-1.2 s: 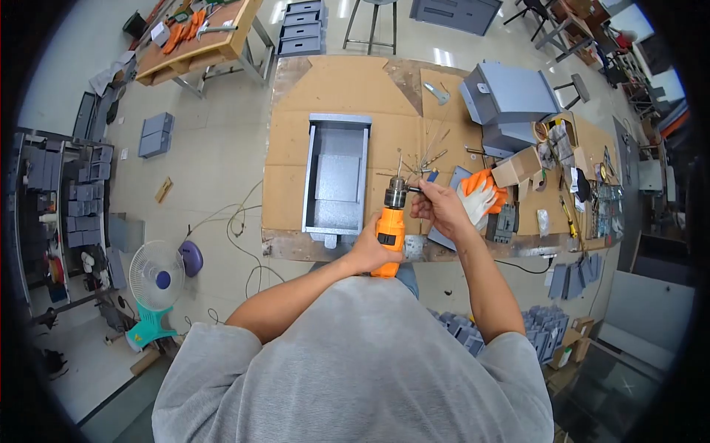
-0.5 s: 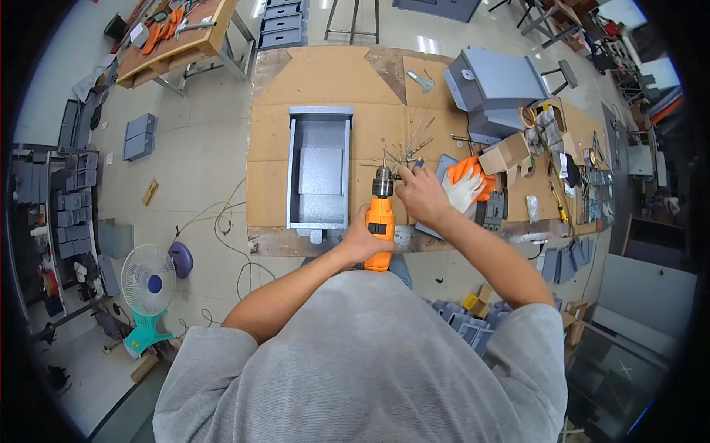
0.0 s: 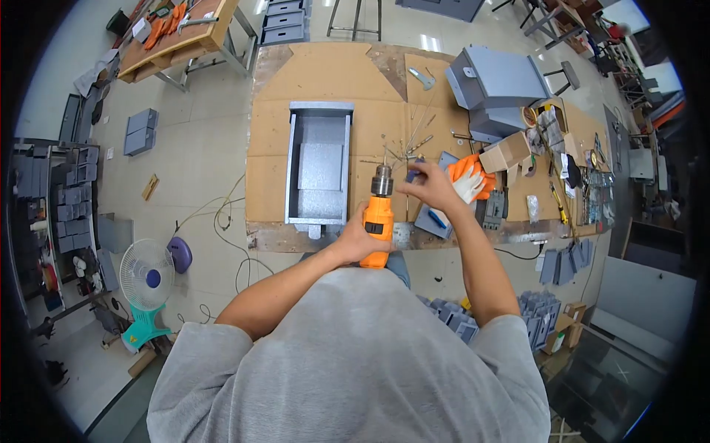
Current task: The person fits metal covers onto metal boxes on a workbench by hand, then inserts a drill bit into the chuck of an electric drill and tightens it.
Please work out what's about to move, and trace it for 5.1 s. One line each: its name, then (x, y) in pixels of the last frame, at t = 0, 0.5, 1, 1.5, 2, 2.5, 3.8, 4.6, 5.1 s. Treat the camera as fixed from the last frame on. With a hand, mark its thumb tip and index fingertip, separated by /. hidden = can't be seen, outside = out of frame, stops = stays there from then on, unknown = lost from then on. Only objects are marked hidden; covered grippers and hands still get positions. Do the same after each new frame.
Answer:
orange electric drill: (378, 219) (364, 223) (324, 232) (299, 249) (290, 256) (312, 221) (353, 229) (349, 224) (335, 235)
T-shaped chuck key: (405, 179) (412, 185) (389, 188) stops
long thin drill bit: hidden hidden hidden hidden (396, 146) hidden hidden hidden (399, 232)
left hand: (392, 247)/(379, 208) (382, 247)/(368, 212) (305, 209)/(327, 207) (276, 232)/(299, 224) (269, 241)/(289, 232) (289, 197)/(312, 192) (347, 204)/(349, 172) (346, 187)/(349, 165) (350, 186)/(354, 195)
right hand: (399, 191)/(411, 171) (400, 155)/(403, 162) (391, 192)/(398, 183) (395, 177)/(400, 169) (394, 144)/(396, 142) (359, 260)/(362, 236) (379, 254)/(388, 238) (371, 260)/(379, 233) (408, 241)/(403, 210)

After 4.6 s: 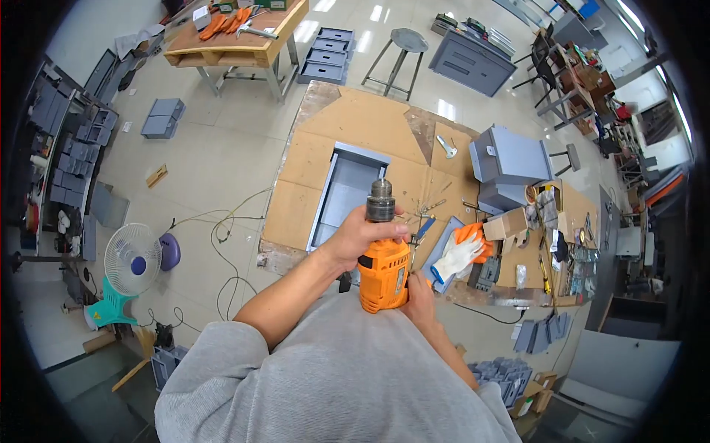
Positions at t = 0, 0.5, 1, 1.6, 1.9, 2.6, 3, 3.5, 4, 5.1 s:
orange electric drill: (384, 260) (389, 264) (391, 270) (387, 263) (384, 258) (360, 254) (355, 259) (359, 257) (358, 260) (366, 263)
T-shaped chuck key: (414, 248) (414, 248) (414, 248) (414, 248) (414, 248) (414, 248) (414, 248) (414, 248) (422, 247) (405, 226)
long thin drill bit: hidden (425, 274) (423, 172) (400, 164) (389, 169) (353, 168) (345, 169) (336, 170) (335, 175) (358, 175)
left hand: (402, 228)/(402, 211) (413, 227)/(408, 235) (418, 238)/(414, 237) (413, 216)/(410, 226) (405, 211)/(402, 219) (367, 194)/(365, 209) (358, 200)/(358, 213) (357, 204)/(355, 221) (355, 207)/(355, 218) (378, 226)/(372, 229)
right hand: (388, 297)/(401, 274) (430, 282)/(433, 256) (427, 161)/(426, 145) (396, 165)/(398, 147) (397, 171)/(401, 158) (385, 286)/(382, 275) (384, 288)/(379, 269) (412, 248)/(409, 238) (418, 243)/(418, 236) (405, 231)/(410, 235)

